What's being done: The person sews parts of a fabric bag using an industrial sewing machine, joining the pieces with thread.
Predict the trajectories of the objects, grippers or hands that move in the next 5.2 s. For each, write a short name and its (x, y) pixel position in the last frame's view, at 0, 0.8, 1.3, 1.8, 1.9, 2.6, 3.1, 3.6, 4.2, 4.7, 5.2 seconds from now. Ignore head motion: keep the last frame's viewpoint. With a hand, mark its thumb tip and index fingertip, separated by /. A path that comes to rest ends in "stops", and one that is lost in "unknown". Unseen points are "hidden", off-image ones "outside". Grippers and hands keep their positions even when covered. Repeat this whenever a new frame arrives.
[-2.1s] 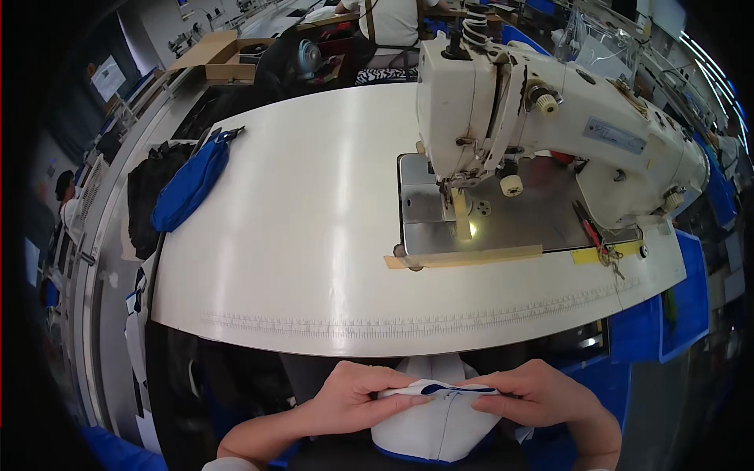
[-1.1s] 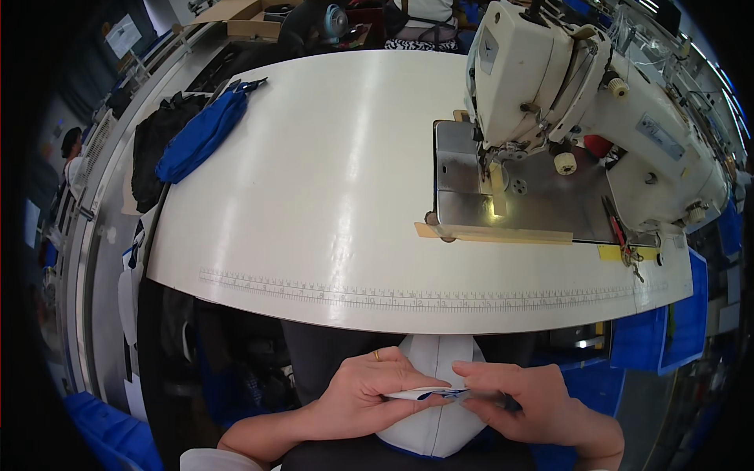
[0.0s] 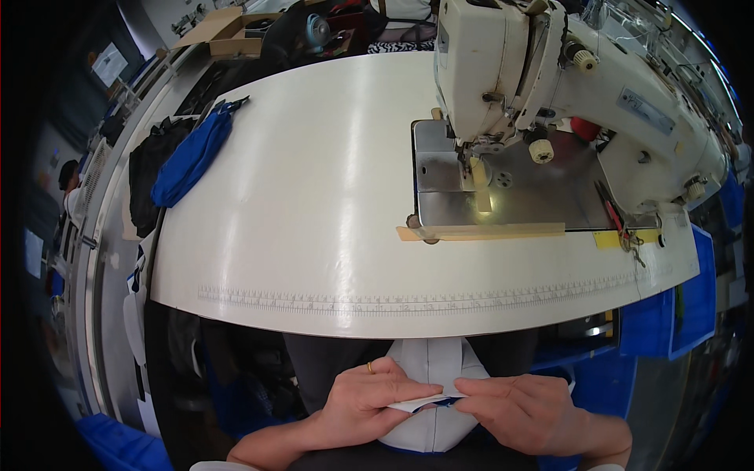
white and blue fabric bag piece: (430, 398) (441, 399) (444, 397) (444, 394) (443, 394) (444, 397) (428, 402) (175, 417) (382, 240) (379, 223) (380, 226)
left hand: (423, 409)/(441, 385) (422, 415)/(441, 394) (429, 416)/(445, 394) (424, 408)/(438, 392) (422, 405)/(438, 390) (429, 406)/(445, 389) (408, 395)/(416, 381) (166, 400)/(144, 385) (441, 183)/(446, 177) (442, 178)/(461, 153) (431, 186)/(455, 167)
right hand: (472, 409)/(466, 402) (474, 422)/(479, 411) (466, 422)/(485, 411) (476, 430)/(477, 411) (474, 430)/(475, 411) (464, 419)/(453, 393) (461, 408)/(465, 396) (221, 421)/(223, 413) (458, 216)/(452, 230) (463, 212)/(458, 230) (473, 208)/(463, 217)

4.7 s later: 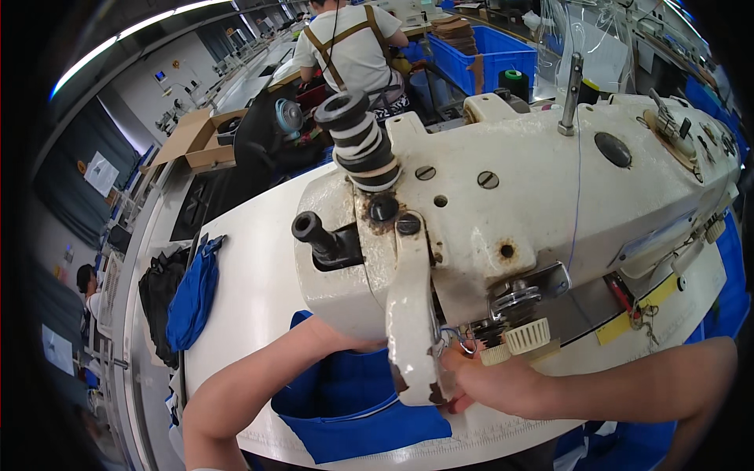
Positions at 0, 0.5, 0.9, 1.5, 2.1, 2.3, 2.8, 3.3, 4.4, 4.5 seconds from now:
white and blue fabric bag piece: (359, 389) (366, 380) (363, 379) (362, 372) (362, 376) (363, 375) (363, 376) (364, 376) (355, 366) (356, 366)
left hand: (415, 327)/(432, 294) (413, 321)/(434, 295) (422, 319)/(433, 283) (404, 367)/(414, 344) (426, 358)/(435, 329) (427, 357)/(436, 328) (427, 357)/(437, 329) (418, 359)/(435, 341) (431, 359)/(431, 341) (434, 360)/(431, 342)
right hand: (443, 357)/(444, 368) (452, 354)/(448, 353) (447, 354)/(454, 358) (450, 347)/(463, 361) (447, 350)/(461, 368) (448, 352)/(461, 370) (447, 352)/(458, 363) (440, 346)/(452, 361) (473, 334)/(479, 331) (479, 334)/(481, 328)

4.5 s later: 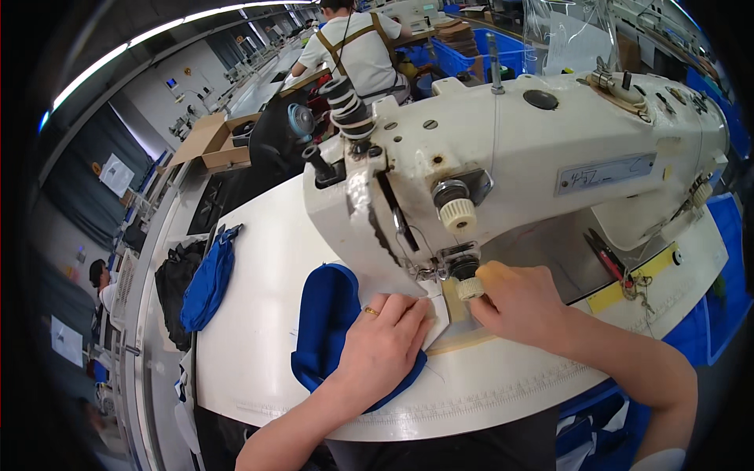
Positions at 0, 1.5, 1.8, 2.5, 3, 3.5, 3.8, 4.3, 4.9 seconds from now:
left hand: (429, 326)/(425, 308) (419, 315)/(425, 299) (409, 324)/(425, 307) (419, 325)/(430, 301) (413, 317)/(425, 294) (415, 317)/(425, 292) (413, 316)/(422, 292) (421, 346)/(428, 311) (413, 341)/(428, 309)
right hand: (471, 301)/(474, 297) (483, 317)/(463, 311) (482, 325)/(461, 318) (488, 328)/(456, 320) (482, 325)/(453, 313) (484, 319)/(467, 316) (488, 312)/(483, 310) (488, 307)/(458, 303) (475, 312)/(449, 302)

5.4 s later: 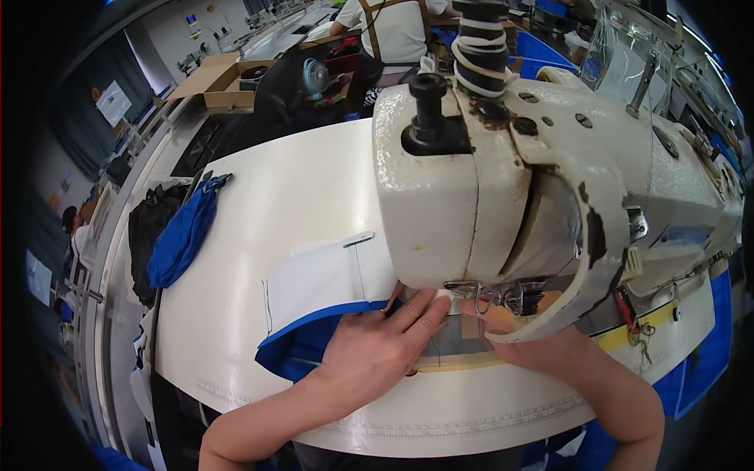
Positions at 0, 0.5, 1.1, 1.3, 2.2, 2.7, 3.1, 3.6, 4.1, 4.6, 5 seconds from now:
white and blue fabric bag piece: (339, 304) (337, 299) (339, 299) (340, 297) (312, 323) (228, 380) (246, 447) (301, 429) outside outside outside
left hand: (419, 335)/(438, 301) (410, 332)/(436, 291) (408, 335)/(433, 289) (408, 335)/(434, 287) (396, 375)/(402, 353) (222, 453)/(256, 382) outside/(281, 405) outside/(342, 432) outside outside/(325, 470) outside/(322, 464)
right hand: (486, 323)/(470, 311) (497, 325)/(476, 309) (498, 319)/(471, 306) (498, 322)/(471, 309) (397, 390)/(366, 351) (314, 424)/(256, 372) outside/(339, 457) (354, 448)/(354, 417) outside outside/(352, 457) outside/(353, 466)

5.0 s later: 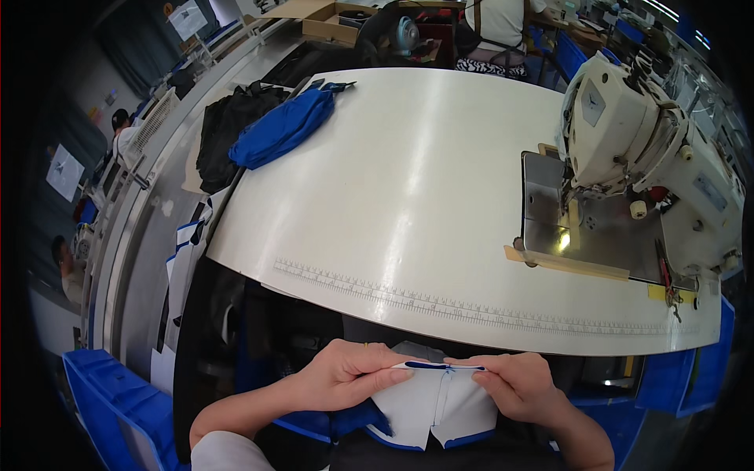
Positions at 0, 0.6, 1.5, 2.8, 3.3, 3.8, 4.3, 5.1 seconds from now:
white and blue fabric bag piece: (415, 403) (422, 397) (428, 397) (429, 396) (429, 395) (430, 394) stops
left hand: (404, 380)/(421, 362) (433, 390)/(446, 374) (432, 392)/(451, 374) (432, 394)/(450, 375) (428, 395)/(445, 378) (424, 400)/(442, 385) stops
right hand: (471, 380)/(459, 362) (466, 392)/(460, 377) (472, 395)/(472, 389) (473, 399)/(469, 394) (472, 391)/(474, 385) (462, 401)/(469, 397) (463, 404)/(470, 399) (468, 398)/(465, 389)

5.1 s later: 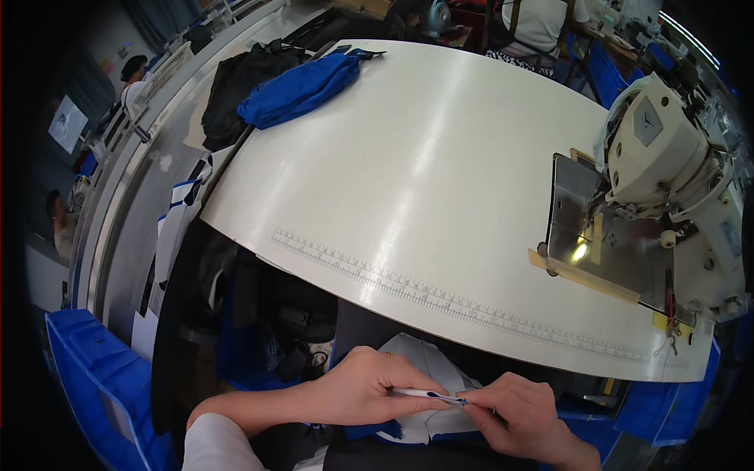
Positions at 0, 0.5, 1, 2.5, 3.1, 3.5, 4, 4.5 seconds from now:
white and blue fabric bag piece: (424, 394) (360, 401) (485, 229) (523, 214) (517, 213) (519, 210) (522, 213) (526, 190)
left hand: (428, 405)/(444, 389) (324, 366)/(334, 350) (551, 218)/(562, 214) (573, 251)/(582, 227) (562, 257)/(576, 236) (565, 253)/(580, 233) (562, 249)/(580, 237) (572, 259)/(587, 242)
right hand: (469, 405)/(469, 397) (403, 400)/(410, 392) (551, 267)/(532, 276) (584, 261)/(581, 275) (579, 262)/(575, 286) (584, 257)/(581, 282) (583, 252)/(575, 287) (586, 247)/(578, 277)

